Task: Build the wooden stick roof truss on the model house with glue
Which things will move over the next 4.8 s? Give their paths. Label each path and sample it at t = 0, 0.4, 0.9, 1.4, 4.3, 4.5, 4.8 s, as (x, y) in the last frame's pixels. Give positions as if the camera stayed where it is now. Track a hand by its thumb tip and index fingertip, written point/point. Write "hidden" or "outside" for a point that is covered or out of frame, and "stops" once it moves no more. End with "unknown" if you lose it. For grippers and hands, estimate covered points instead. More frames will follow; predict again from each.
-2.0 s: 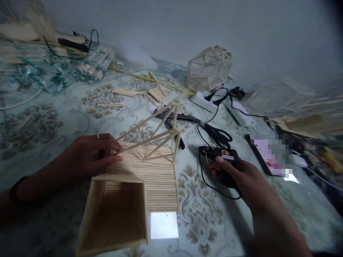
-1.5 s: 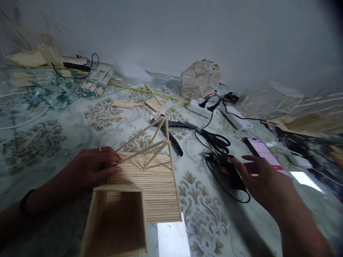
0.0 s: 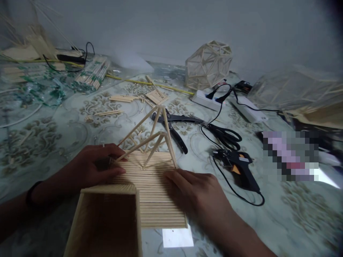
right hand: (172, 180)/(165, 184) (221, 180)/(221, 192) (189, 170)/(182, 162) (226, 156)/(222, 166) (218, 146)/(213, 152) (198, 149)/(196, 154) (180, 163)/(174, 164)

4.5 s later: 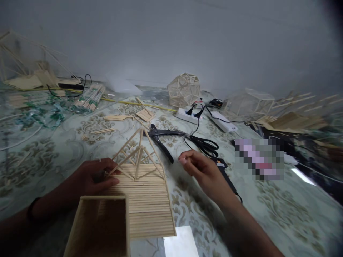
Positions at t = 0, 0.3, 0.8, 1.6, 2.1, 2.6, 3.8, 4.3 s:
right hand: (178, 159)/(179, 163) (168, 172)/(163, 174) (175, 164)/(175, 172) (180, 161)/(182, 163) (180, 161)/(180, 165) (180, 160)/(181, 164) (185, 160)/(186, 155) (188, 155)/(185, 160)

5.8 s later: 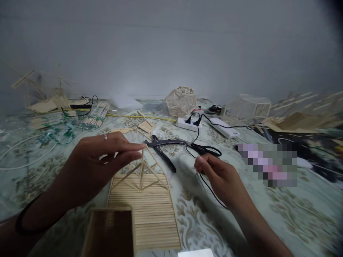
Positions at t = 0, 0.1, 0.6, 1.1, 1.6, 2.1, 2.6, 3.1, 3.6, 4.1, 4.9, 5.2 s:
left hand: (140, 154)/(146, 151) (136, 148)/(142, 149) (151, 170)/(152, 141) (147, 158)/(147, 145) stops
right hand: (195, 157)/(197, 171) (194, 157)/(198, 171) (193, 158)/(192, 170) (190, 160)/(191, 169) (189, 163)/(190, 170) (188, 163)/(189, 170) (187, 163)/(188, 171) stops

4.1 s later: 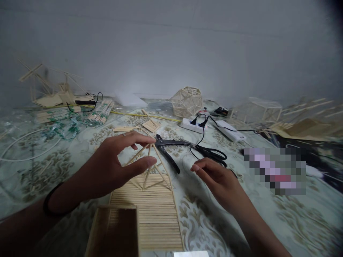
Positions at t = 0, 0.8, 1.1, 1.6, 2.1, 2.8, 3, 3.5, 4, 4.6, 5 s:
left hand: (154, 157)/(155, 143) (155, 158)/(155, 144) (155, 157)/(154, 143) (129, 152)/(128, 150) (129, 178)/(129, 171) (129, 178)/(130, 177) (129, 177)/(129, 179) (128, 178)/(127, 181) stops
right hand: (192, 165)/(192, 173) (191, 164)/(192, 173) (191, 164)/(192, 174) (188, 168)/(186, 175) (168, 183)/(166, 180) (164, 184)/(162, 180) (163, 184)/(162, 180) (163, 184)/(163, 182) (162, 183)/(161, 180) (162, 182)/(161, 181) (163, 180)/(162, 184)

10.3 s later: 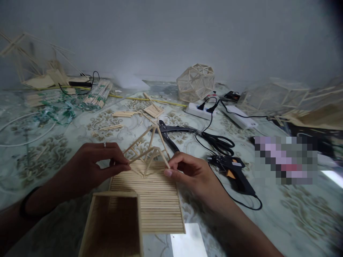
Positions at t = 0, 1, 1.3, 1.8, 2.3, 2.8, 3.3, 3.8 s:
left hand: (129, 166)/(128, 169) (129, 165)/(126, 168) (127, 163)/(127, 167) (126, 164)/(128, 166) (129, 166)/(127, 169) (126, 164)/(129, 163) (152, 173)/(162, 162) (159, 175)/(168, 164)

